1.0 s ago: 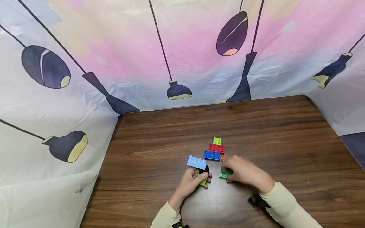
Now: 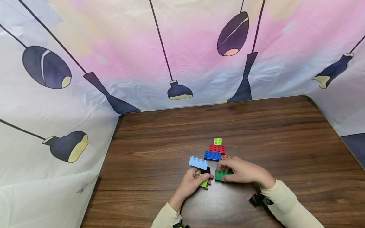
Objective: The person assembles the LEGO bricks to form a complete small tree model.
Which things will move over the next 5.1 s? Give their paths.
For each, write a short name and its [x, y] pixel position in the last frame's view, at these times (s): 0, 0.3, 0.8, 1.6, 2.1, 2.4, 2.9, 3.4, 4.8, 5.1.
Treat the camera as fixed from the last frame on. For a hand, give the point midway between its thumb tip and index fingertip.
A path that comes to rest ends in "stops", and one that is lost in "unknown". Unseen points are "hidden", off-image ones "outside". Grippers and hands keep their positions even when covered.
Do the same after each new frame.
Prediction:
dark green LEGO brick: [222, 176] [220, 171] [218, 168] [216, 170] stops
right hand: [216, 178] [213, 170] [211, 167] [208, 169] [209, 170] [208, 171] [207, 172] [206, 172] [207, 175] [206, 172]

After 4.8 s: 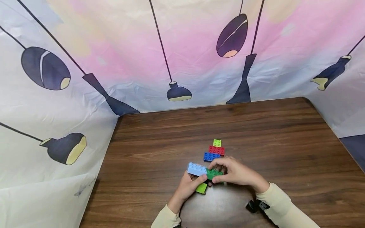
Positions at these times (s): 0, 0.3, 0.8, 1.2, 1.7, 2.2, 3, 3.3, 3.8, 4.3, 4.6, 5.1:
dark blue LEGO brick: [212, 156] [212, 156] [212, 156] [212, 156] [212, 156] [212, 156] [210, 163] [210, 161] [208, 158] [206, 164] stops
right hand: [206, 176] [206, 173] [205, 174] [206, 173] [218, 157] [221, 164] [208, 167] [210, 167] [206, 160] [204, 165] stops

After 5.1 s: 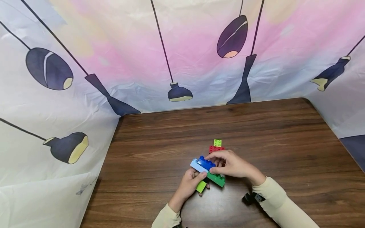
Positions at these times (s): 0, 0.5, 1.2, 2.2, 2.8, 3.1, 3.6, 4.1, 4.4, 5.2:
right hand: [203, 166] [203, 166] [204, 164] [205, 164] [205, 164] [204, 165] [204, 165] [204, 166] [206, 166] [217, 162]

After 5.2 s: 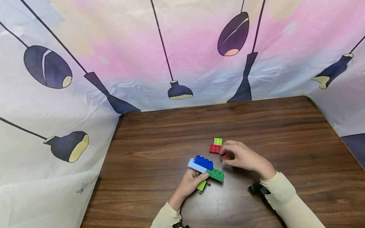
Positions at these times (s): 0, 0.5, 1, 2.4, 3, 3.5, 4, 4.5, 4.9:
small orange LEGO brick: [226, 158] [225, 161] [225, 164] [215, 167] [214, 166] stops
right hand: [217, 160] [222, 162] [221, 167] [210, 167] stops

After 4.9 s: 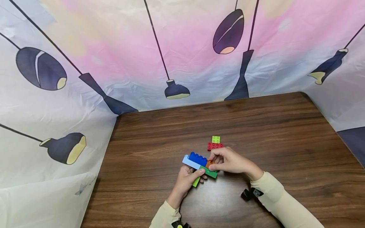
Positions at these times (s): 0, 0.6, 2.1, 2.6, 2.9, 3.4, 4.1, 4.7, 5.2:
red LEGO brick: [215, 146] [215, 146] [216, 153] [217, 157] [215, 158] [210, 153] [207, 157] stops
right hand: [205, 167] [204, 166] [210, 157] [213, 161] [209, 161] [205, 153] [202, 159] stops

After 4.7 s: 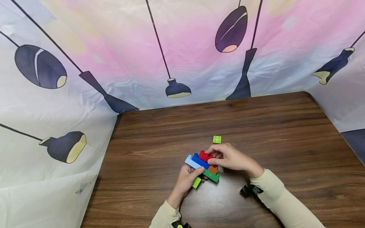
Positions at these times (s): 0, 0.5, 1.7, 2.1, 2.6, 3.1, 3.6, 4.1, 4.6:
small lime green LEGO brick: [217, 139] [217, 139] [217, 139] [217, 139] [217, 139] [217, 139] [217, 143] [215, 148] [209, 150]
right hand: [203, 160] [201, 160] [202, 161] [201, 162] [203, 160] [209, 139] [210, 146] [208, 150] [203, 149]

